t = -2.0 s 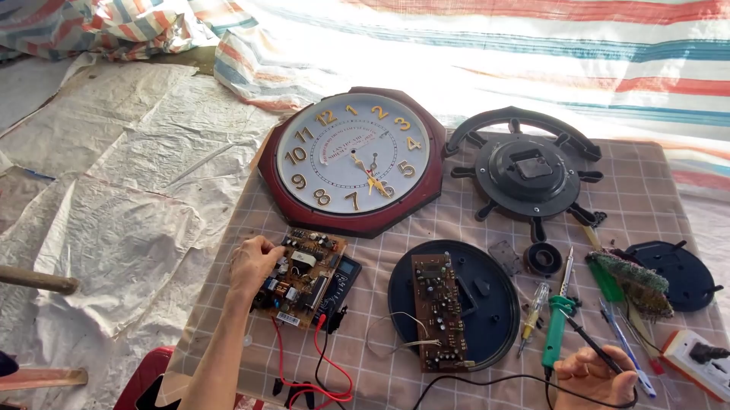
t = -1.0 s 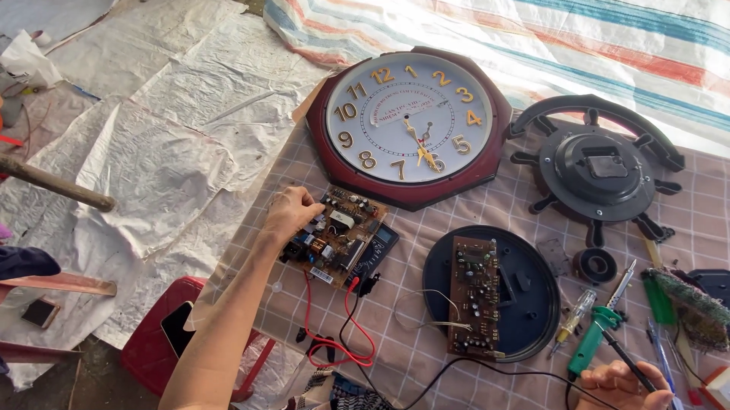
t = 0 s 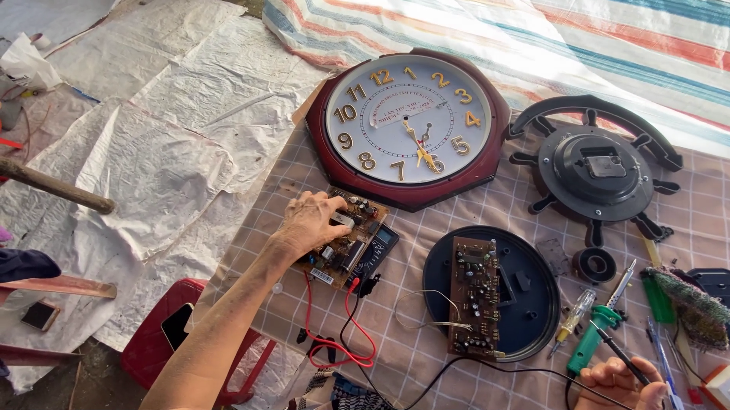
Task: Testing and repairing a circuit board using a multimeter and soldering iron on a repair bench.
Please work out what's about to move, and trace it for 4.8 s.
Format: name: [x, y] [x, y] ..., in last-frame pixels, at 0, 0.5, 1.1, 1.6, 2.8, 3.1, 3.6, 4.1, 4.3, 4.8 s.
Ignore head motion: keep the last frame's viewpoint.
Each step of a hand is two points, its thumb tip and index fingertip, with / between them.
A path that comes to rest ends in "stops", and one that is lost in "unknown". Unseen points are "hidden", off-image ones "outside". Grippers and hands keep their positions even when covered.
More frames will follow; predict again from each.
yellow-brown power supply board: [336, 237] [331, 232] [355, 165] stops
black multimeter probe: [623, 355] [622, 355] [624, 357] [619, 365] [537, 345] [533, 347] [514, 343] [503, 333] stops
left hand: [348, 227]/[345, 208] [341, 225]/[339, 202] [359, 163]/[361, 151] [353, 193]/[353, 185] [369, 252]/[361, 242] [455, 344]/[441, 331] [454, 340]/[455, 326] [440, 341]/[452, 349] [446, 364]/[456, 370] [465, 391]/[474, 368]
right hand: [663, 382]/[634, 359] [662, 380]/[633, 359] [664, 385]/[636, 361] [671, 387]/[636, 360] [577, 354]/[554, 351] [572, 360]/[549, 356] [544, 352]/[525, 348] [540, 347]/[521, 346] stops

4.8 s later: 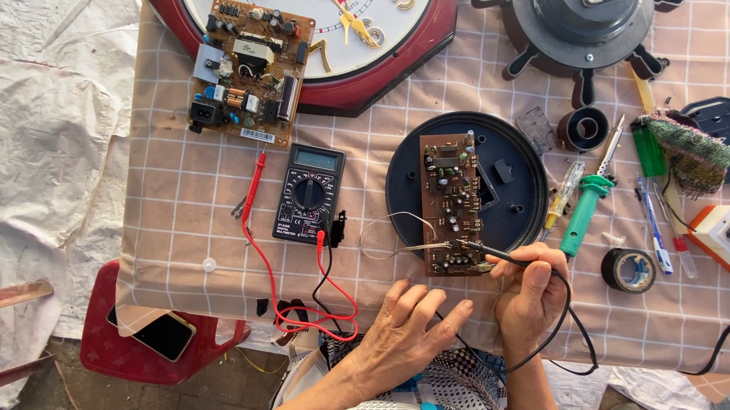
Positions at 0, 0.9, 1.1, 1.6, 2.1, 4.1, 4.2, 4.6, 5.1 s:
black multimeter probe: [497, 253] [502, 241] [502, 240] [495, 243] [491, 256] [483, 268] [484, 269] [488, 272] [493, 275]
left hand: [459, 327]/[467, 304] [446, 311]/[456, 298] [442, 308]/[457, 297] [438, 310]/[455, 299] [441, 311]/[456, 297] [304, 188]/[300, 172] [303, 188]/[299, 171] [301, 185]/[299, 166] [289, 186]/[283, 171]
right hand: [547, 266]/[516, 260] [548, 231]/[516, 239] [547, 230]/[517, 237] [541, 231]/[512, 240] [521, 257]/[496, 256] [497, 267]/[480, 280] unknown

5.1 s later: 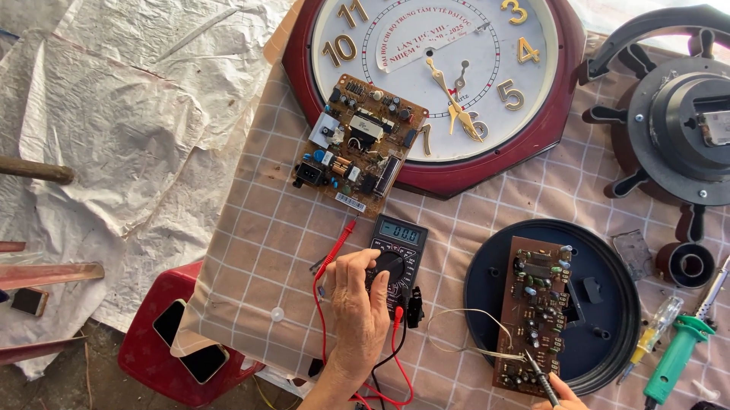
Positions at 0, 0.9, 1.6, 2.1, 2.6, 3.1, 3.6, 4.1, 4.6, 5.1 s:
black multimeter probe: [543, 379] [541, 375] [542, 377] [544, 378] [546, 378] [545, 376] [547, 380] [552, 390] stops
left hand: [381, 271]/[378, 254] [397, 262]/[383, 270] [399, 262]/[384, 271] [398, 260]/[384, 275] [395, 272]/[395, 261] [392, 267]/[400, 265] [391, 274]/[394, 264] [394, 277]/[390, 267] [402, 261]/[387, 272] [409, 273]/[389, 274]
right hand: [543, 406]/[540, 383] [557, 404]/[552, 372] [559, 405]/[549, 404] outside/[558, 398] outside/[562, 400] outside/[562, 402] [561, 409]/outside outside/[561, 405] outside/[564, 409] outside/[564, 406]

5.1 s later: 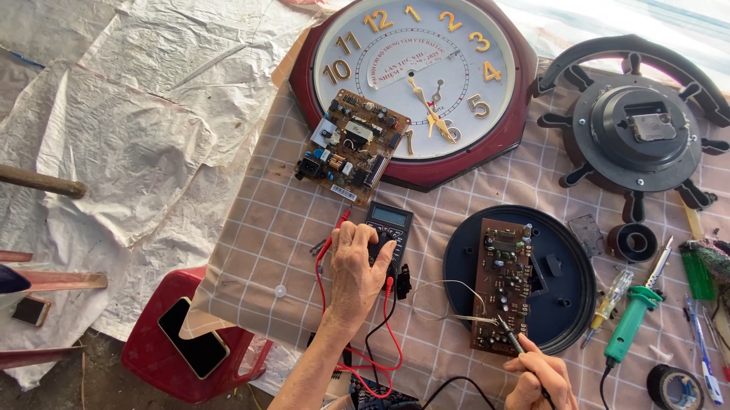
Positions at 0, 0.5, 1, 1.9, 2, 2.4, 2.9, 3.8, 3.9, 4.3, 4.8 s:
black multimeter probe: [513, 339] [514, 339] [514, 340] [514, 340] [514, 340] [514, 339] [516, 344] [513, 347] [513, 348] [514, 355] [525, 362]
left hand: [393, 245]/[376, 245] [382, 248]/[385, 236] [381, 246]/[388, 237] [387, 246]/[377, 245] [388, 245]/[377, 244] [392, 240]/[376, 247] [392, 240]/[375, 248] [386, 237]/[374, 247] [386, 237]/[375, 244] [384, 238]/[375, 248] [375, 257]/[368, 265]
right hand: [537, 369]/[524, 350] [537, 371]/[525, 350] [534, 371]/[523, 353] [537, 369]/[525, 351] [536, 370]/[524, 352] [537, 367]/[524, 351] [535, 372]/[522, 355] [533, 376]/[520, 358] [533, 378]/[520, 359] [530, 380]/[517, 364] [555, 393]/[536, 376]

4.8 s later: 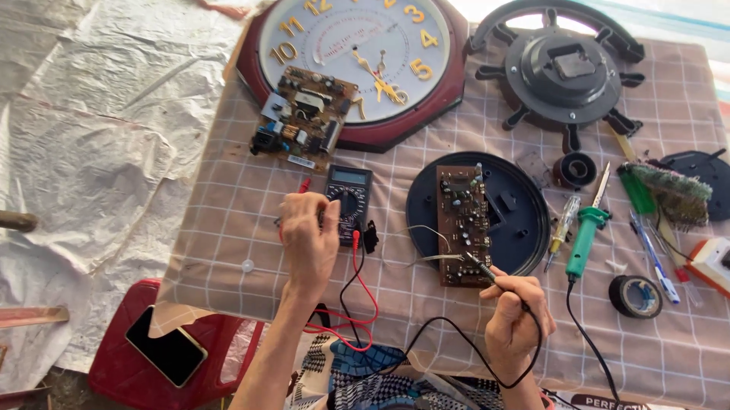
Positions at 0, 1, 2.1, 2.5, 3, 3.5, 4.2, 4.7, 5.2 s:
black multimeter probe: [487, 271] [521, 241] [495, 238] [485, 251] [490, 245] [515, 238] [514, 231] [516, 232] [526, 230]
left hand: [335, 202]/[330, 213] [437, 264]/[426, 252] [425, 244]/[435, 245] [420, 244]/[434, 245] [422, 245]/[435, 246] [413, 250]/[436, 249] [423, 256]/[433, 253] [463, 267]/[449, 254] [460, 278]/[450, 254]
right hand: [517, 289]/[499, 282] [560, 224]/[534, 237] [526, 218]/[515, 237] [511, 250]/[508, 257] [520, 241]/[513, 247] [560, 230]/[542, 240] [553, 218]/[533, 231] [558, 218]/[537, 231] [562, 217]/[537, 231]

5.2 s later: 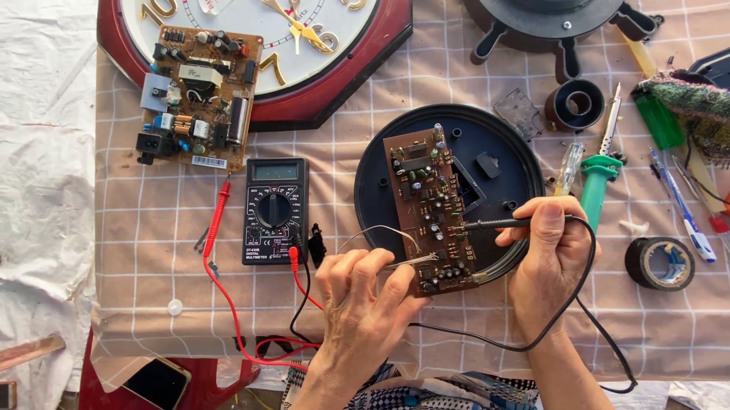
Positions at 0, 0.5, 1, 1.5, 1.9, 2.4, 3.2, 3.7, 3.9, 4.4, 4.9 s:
left hand: [428, 294]/[408, 271] [421, 282]/[404, 265] [418, 277]/[405, 264] [419, 277]/[402, 265] [417, 277]/[402, 265] stops
right hand: [557, 202]/[523, 220] [556, 203]/[524, 217] [553, 201]/[522, 215] [551, 200]/[522, 216] [547, 200]/[519, 215] [545, 195]/[516, 211] [550, 200]/[523, 216] [550, 204]/[522, 218] [551, 204]/[522, 218] [550, 204]/[523, 218] [541, 214]/[518, 224]

